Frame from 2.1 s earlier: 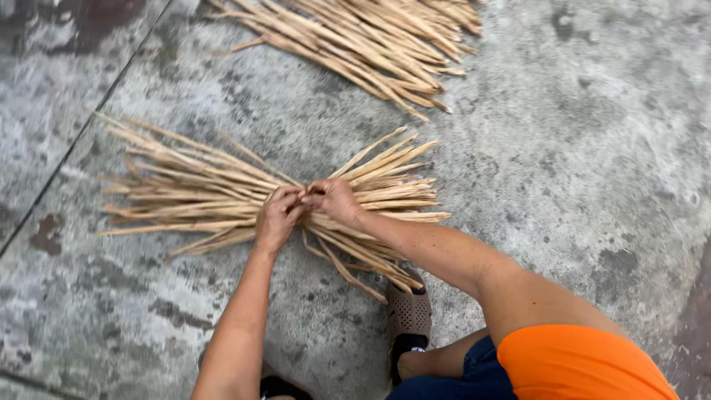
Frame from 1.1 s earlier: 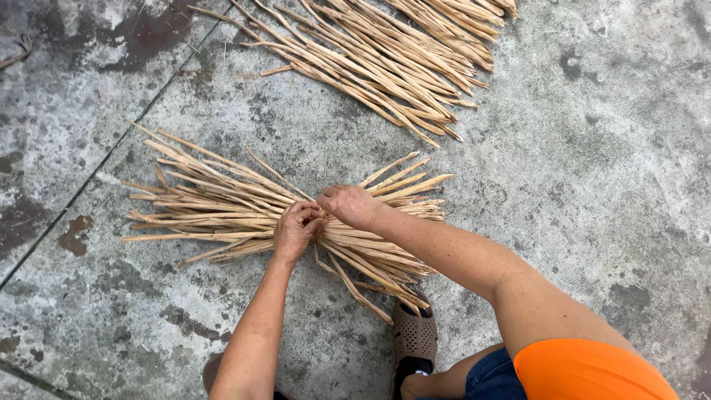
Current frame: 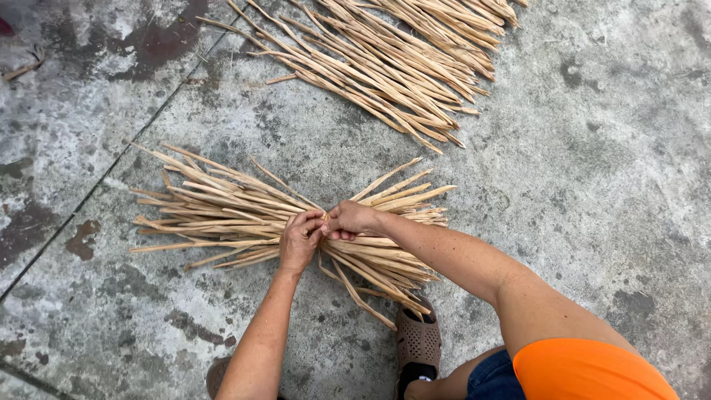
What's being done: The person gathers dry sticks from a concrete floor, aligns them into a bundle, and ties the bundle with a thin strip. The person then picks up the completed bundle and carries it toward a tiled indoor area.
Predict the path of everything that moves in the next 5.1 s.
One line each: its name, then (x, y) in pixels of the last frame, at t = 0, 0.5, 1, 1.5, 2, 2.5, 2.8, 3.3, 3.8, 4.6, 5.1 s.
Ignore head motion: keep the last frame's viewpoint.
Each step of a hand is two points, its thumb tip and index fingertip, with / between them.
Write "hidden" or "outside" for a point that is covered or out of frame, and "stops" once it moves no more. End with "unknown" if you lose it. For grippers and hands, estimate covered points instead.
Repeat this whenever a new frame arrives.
right hand: (323, 229)/(333, 234) (338, 211)/(339, 206) (313, 215)/(319, 211) (328, 207)/(329, 203) (331, 207)/(335, 202) (327, 203)/(336, 198) (320, 209)/(328, 201) (329, 206)/(324, 205) (335, 204)/(335, 200) (342, 205)/(341, 206) (343, 215)/(349, 212)

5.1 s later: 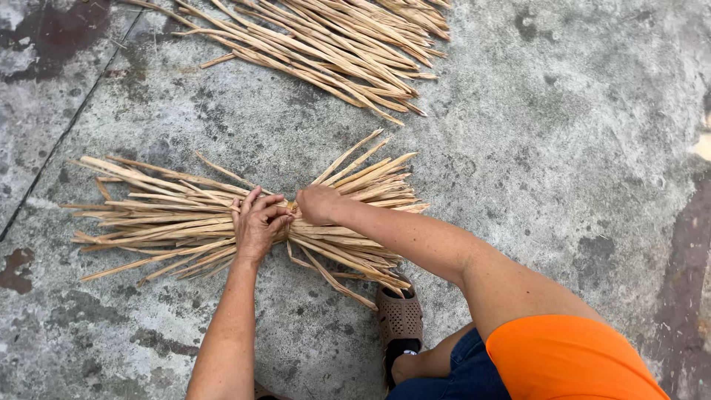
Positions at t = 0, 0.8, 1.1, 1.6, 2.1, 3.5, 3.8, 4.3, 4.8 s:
left hand: (292, 221)/(288, 215) (294, 214)/(293, 207) (294, 213)/(291, 207) (292, 203)/(278, 196) (294, 200)/(286, 200) (304, 203)/(297, 212) (303, 201)/(293, 207) (279, 197)/(284, 195) (289, 199)/(286, 196)
right hand: (306, 211)/(311, 207) (295, 214)/(305, 206) (274, 196)/(284, 203) (275, 184)/(288, 180) (300, 181)/(300, 174) (285, 202)/(290, 179) (283, 179)/(293, 173) stops

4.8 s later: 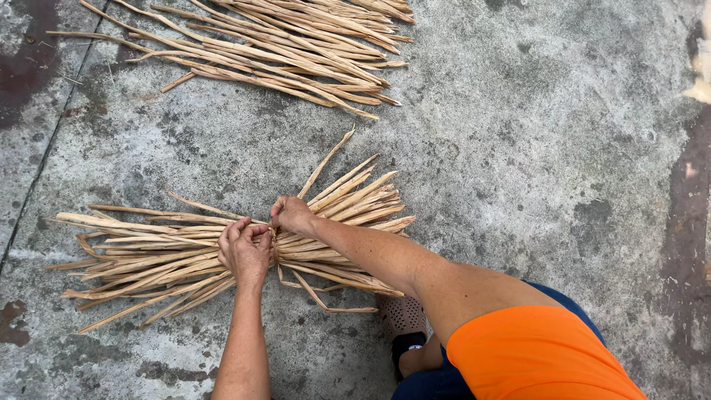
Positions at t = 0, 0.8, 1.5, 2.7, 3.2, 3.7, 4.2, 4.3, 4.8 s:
tied bundle of dry sticks: (256, 242) (256, 240) (264, 237) (89, 165) stops
bunch of loose dry sticks: (276, 56) (276, 56) (276, 56) (276, 56) (276, 56) (276, 56) (276, 56) (266, 54) outside
left hand: (271, 236)/(268, 233) (271, 233)/(266, 231) (271, 268)/(268, 216) (35, 251)/outside unknown
right hand: (261, 222)/(265, 214) (266, 227)/(266, 216) (289, 193)/(283, 192) (312, 54)/(305, 45) (305, 41)/(297, 37) (453, 60)/(449, 56) (544, 80)/(542, 77) (559, 88)/(557, 85) (506, 27)/(504, 28)

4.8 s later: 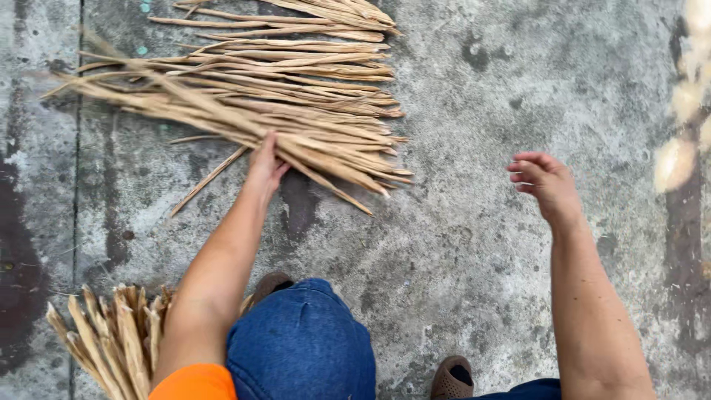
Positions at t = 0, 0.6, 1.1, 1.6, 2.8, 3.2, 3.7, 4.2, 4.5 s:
bunch of loose dry sticks: (256, 122) (248, 93) (246, 93) (260, 95) (263, 74) (278, 29) (282, 44) (280, 54) (276, 50)
left hand: (272, 127)/(278, 134) (257, 108)/(259, 119) (251, 105)/(259, 121) (261, 110)/(264, 122) (331, 92)/(315, 109) (313, 41)/(305, 51) (306, 61)/(298, 73) (300, 51)/(295, 70) (294, 51)/(298, 67)
right hand: (523, 164)/(519, 159) (312, 158)/(314, 127) (318, 134)/(321, 116) (420, 54)/(416, 44) outside outside (319, 22)/(306, 11) (305, 26)/(305, 18) (301, 20)/(302, 15)

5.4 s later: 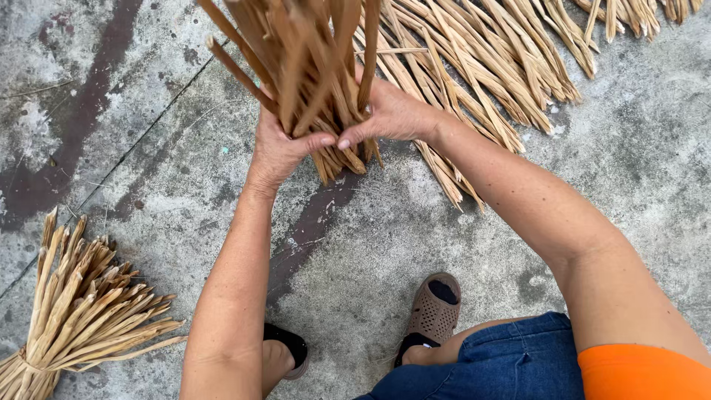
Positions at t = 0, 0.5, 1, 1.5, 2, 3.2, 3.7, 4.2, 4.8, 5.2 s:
bunch of loose dry sticks: (317, 72) (311, 70) (294, 158) (287, 157) (279, 154) stops
bunch of loose dry sticks: (455, 83) (455, 83) (455, 83) (455, 83) (437, 64) (464, 22) (359, 53) (288, 142) (297, 139) hidden
left hand: (333, 137)/(295, 80) (326, 109)/(309, 83) (301, 161)/(314, 167) (300, 170)/(277, 162) (412, 133)/(397, 132) (456, 78)/(426, 45) (400, 105)/(384, 90) (343, 182)/(303, 194) (257, 150)/(247, 127) (366, 131)/(374, 114)
right hand: (340, 152)/(328, 69) (322, 132)/(318, 66) (321, 187)/(330, 150) (392, 137)/(393, 122) (470, 50)/(494, 24) (469, 89)/(463, 28) (411, 117)/(401, 65) (355, 199)/(354, 166) (361, 187)/(367, 175) (396, 153)/(397, 144)

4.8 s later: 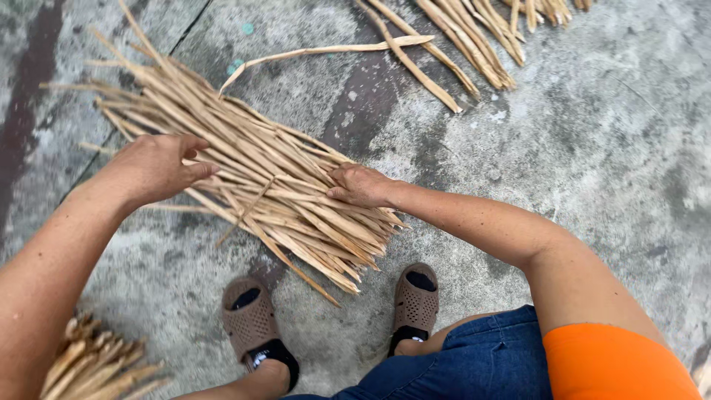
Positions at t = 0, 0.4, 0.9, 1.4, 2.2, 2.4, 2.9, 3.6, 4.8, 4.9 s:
bunch of loose dry sticks: (483, 33) (483, 33) (483, 33) (483, 33) (483, 33) outside (428, 12) (410, 28) (398, 50) (397, 48)
long bent pale stick: (322, 49) (322, 49) (322, 49) (320, 88) (375, 29) stops
short dry stick: (408, 62) (408, 62) (408, 62) (411, 115) (429, 138) (429, 138) (429, 138) (429, 138) (424, 157) (397, 160)
left hand: (222, 171)/(207, 150) (327, 139)/(332, 122) (319, 156)/(330, 130) (311, 165)/(333, 130) (319, 160)/(333, 126) (325, 149)/(337, 122) (363, 118)/(354, 104) (420, 98)/(388, 57) (400, 119)/(406, 116) (378, 98)/(389, 94)
right hand: (330, 194)/(334, 181) (358, 157)/(358, 148) (336, 76)/(341, 32) (346, 82)/(348, 70) (405, 16)/(412, 18) outside outside outside outside outside

